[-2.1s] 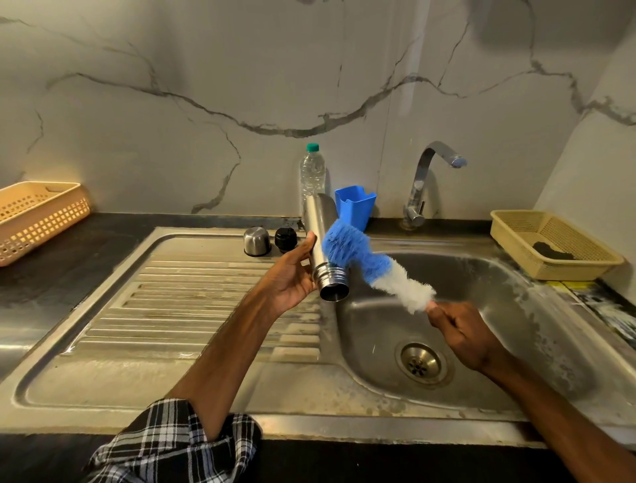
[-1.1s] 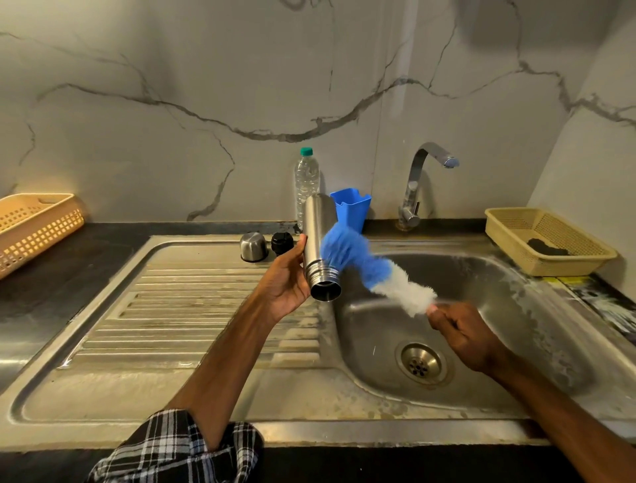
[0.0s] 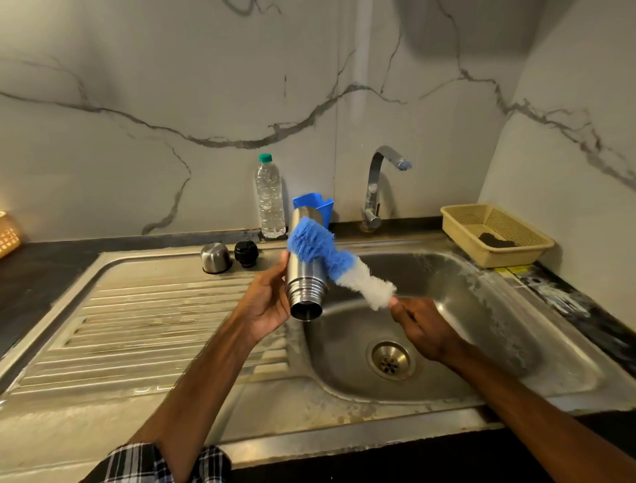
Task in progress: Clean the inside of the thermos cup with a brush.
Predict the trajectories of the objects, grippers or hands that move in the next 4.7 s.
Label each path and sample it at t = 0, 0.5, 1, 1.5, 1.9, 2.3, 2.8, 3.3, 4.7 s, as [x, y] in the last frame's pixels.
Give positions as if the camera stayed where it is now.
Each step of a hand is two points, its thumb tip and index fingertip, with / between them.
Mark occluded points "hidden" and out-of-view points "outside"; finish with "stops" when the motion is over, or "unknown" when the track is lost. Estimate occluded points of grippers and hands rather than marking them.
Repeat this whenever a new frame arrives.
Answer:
steel thermos flask: [307, 263] [314, 267] [324, 280] [329, 281] [329, 284] [328, 286] [331, 287] [327, 284] [307, 266]
blue and white bottle brush: [351, 272] [354, 264] [365, 256] [373, 251] [375, 251] [372, 251] [377, 246] [369, 254] [342, 278]
left hand: [291, 261]/[308, 263] [299, 261]/[314, 267] [312, 270]/[323, 277] [317, 272]/[329, 279] [320, 274]/[329, 278] [322, 272]/[336, 281] [332, 287]/[337, 291] [320, 272]/[329, 279] [297, 265]/[305, 268]
right hand: [390, 296]/[403, 324] [394, 292]/[406, 319] [399, 290]/[406, 316] [405, 286]/[411, 315] [409, 283]/[415, 314] [408, 284]/[416, 313] [414, 279]/[418, 306] [405, 287]/[413, 317] [388, 297]/[405, 326]

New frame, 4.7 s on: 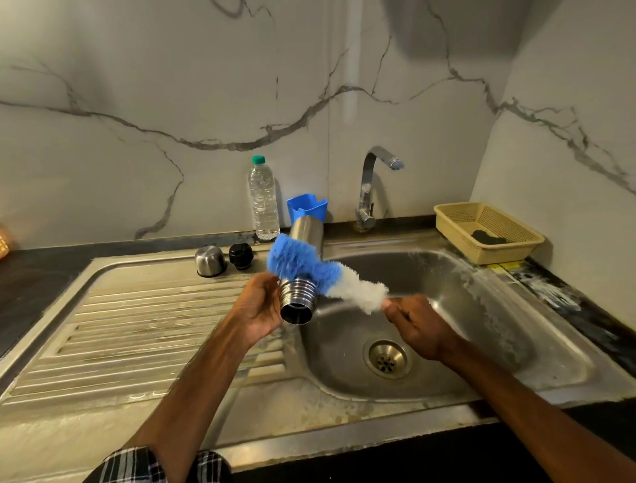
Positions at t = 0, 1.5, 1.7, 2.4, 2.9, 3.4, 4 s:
blue and white bottle brush: [337, 279] [336, 277] [334, 285] [337, 294] [342, 270] [341, 283] [346, 263]
right hand: [383, 297]/[400, 325] [378, 307]/[401, 338] [376, 309]/[399, 340] [382, 313]/[399, 344] [384, 300]/[400, 331] [383, 302]/[396, 331] [383, 288]/[396, 316]

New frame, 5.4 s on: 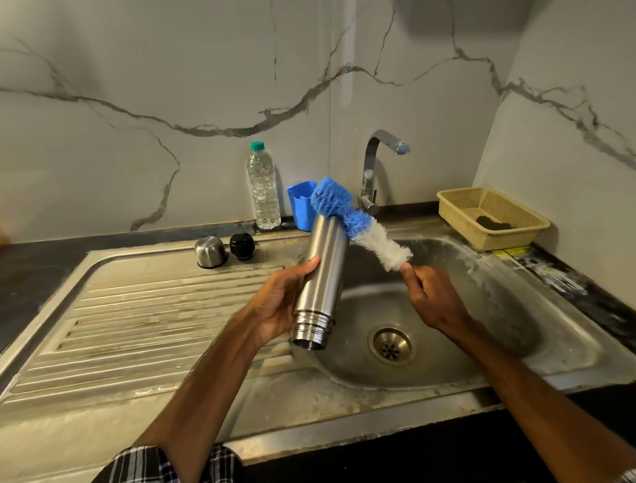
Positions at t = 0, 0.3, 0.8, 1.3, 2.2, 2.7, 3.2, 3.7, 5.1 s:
steel thermos flask: [321, 275] [320, 277] [322, 277] [311, 270] [301, 261] [306, 259] [313, 262] [322, 270] [301, 241]
blue and white bottle brush: [367, 233] [363, 237] [360, 246] [352, 248] [341, 273] [348, 264] [353, 252] [369, 236] [385, 216]
left hand: [326, 266]/[334, 274] [321, 264]/[327, 272] [320, 268]/[325, 271] [302, 254]/[313, 264] [291, 255]/[305, 258] [292, 259]/[301, 259] [302, 255]/[315, 261] [311, 261]/[324, 268] [302, 269]/[283, 219]
right hand: [403, 264]/[412, 293] [403, 266]/[411, 294] [398, 274]/[411, 305] [390, 276]/[407, 305] [388, 288]/[411, 313] [392, 284]/[414, 308] [393, 278]/[411, 306] [404, 268]/[414, 298] [411, 260]/[414, 287]

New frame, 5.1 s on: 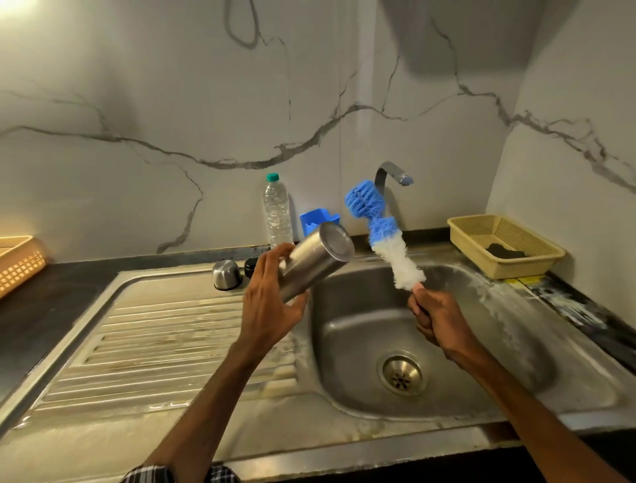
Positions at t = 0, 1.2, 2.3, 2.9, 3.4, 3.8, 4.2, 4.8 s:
steel thermos flask: [307, 267] [278, 262] [280, 273] [280, 273] [277, 270] [256, 252] [247, 263] [244, 263]
blue and white bottle brush: [389, 244] [366, 266] [364, 264] [365, 264] [363, 264] [369, 261] [347, 283] [346, 286]
left hand: [308, 294]/[290, 247] [285, 291]/[262, 245] [284, 301]/[272, 251] [283, 302]/[273, 253] [281, 298]/[271, 250] [283, 264]/[252, 248] [260, 262]/[247, 266] [256, 259]/[244, 266]
right hand: [415, 287]/[417, 314] [399, 303]/[411, 332] [399, 302]/[412, 331] [399, 299]/[413, 327] [396, 303]/[409, 331] [401, 295]/[413, 328] [386, 311]/[406, 340] [388, 313]/[410, 339]

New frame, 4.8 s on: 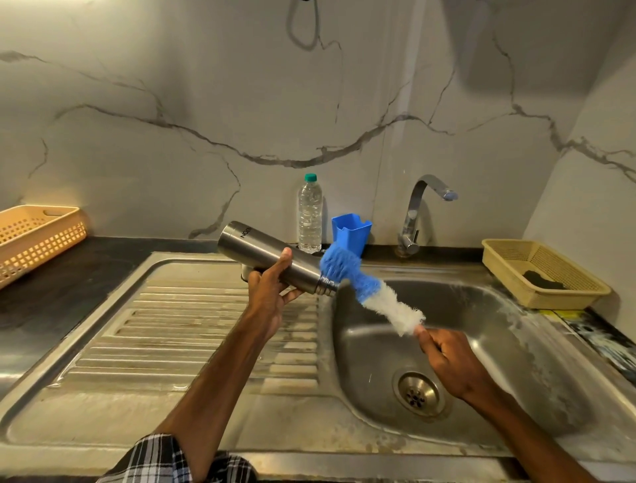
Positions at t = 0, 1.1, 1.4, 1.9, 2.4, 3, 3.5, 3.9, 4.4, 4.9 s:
steel thermos flask: [277, 259] [273, 255] [258, 259] [273, 263] [276, 263] [273, 258] [280, 260] [286, 257] [263, 247] [279, 244]
blue and white bottle brush: [377, 295] [372, 292] [365, 298] [375, 293] [370, 305] [372, 312] [383, 291] [386, 295] [379, 247] [366, 248]
left hand: [290, 257]/[276, 262] [277, 247]/[280, 251] [269, 248]/[268, 256] [291, 255]/[286, 263] [288, 255]/[280, 265] [282, 250]/[267, 261] [291, 254]/[278, 260] [294, 253]/[280, 255] [280, 251]/[251, 242] [297, 252]/[262, 235]
right hand: [418, 328]/[437, 358] [411, 329]/[424, 361] [406, 333]/[423, 362] [416, 328]/[431, 359] [415, 332]/[427, 363] [425, 330]/[423, 343] [425, 322]/[442, 356] [428, 324]/[446, 355] [410, 290]/[405, 307] [392, 290]/[384, 302]

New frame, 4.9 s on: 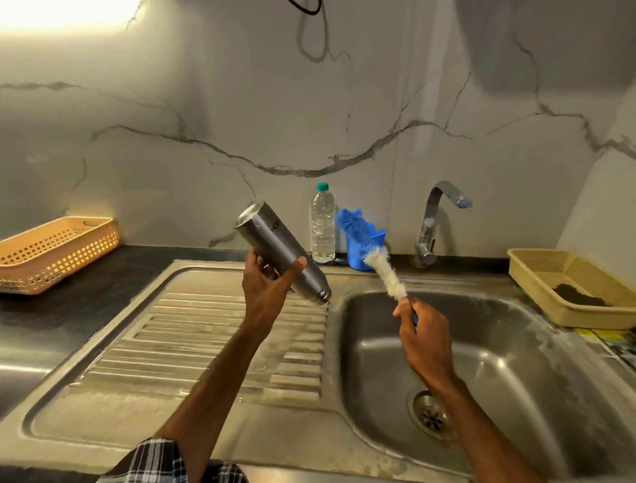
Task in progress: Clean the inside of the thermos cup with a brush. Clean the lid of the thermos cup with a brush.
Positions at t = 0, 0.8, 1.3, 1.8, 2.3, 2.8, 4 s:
steel thermos flask: [283, 252] [333, 238] stops
blue and white bottle brush: [376, 257] [393, 254] [395, 257] [397, 257] [405, 254] [434, 278] [398, 294]
black thermos stopper lid: hidden [291, 270] [301, 275] [313, 280] [327, 287] [404, 313] [386, 328]
left hand: [302, 261]/[271, 243] [347, 251]/[325, 227] [344, 257]/[322, 238] [307, 284]/[299, 265] [343, 306]/[334, 279] [411, 330]/[404, 302] [397, 347]/[383, 312]
right hand: [403, 301]/[394, 313] [417, 298]/[410, 307] [418, 300]/[413, 311] [420, 299]/[414, 310] [428, 296]/[422, 309] [464, 321]/[448, 336] [426, 346]/[407, 359]

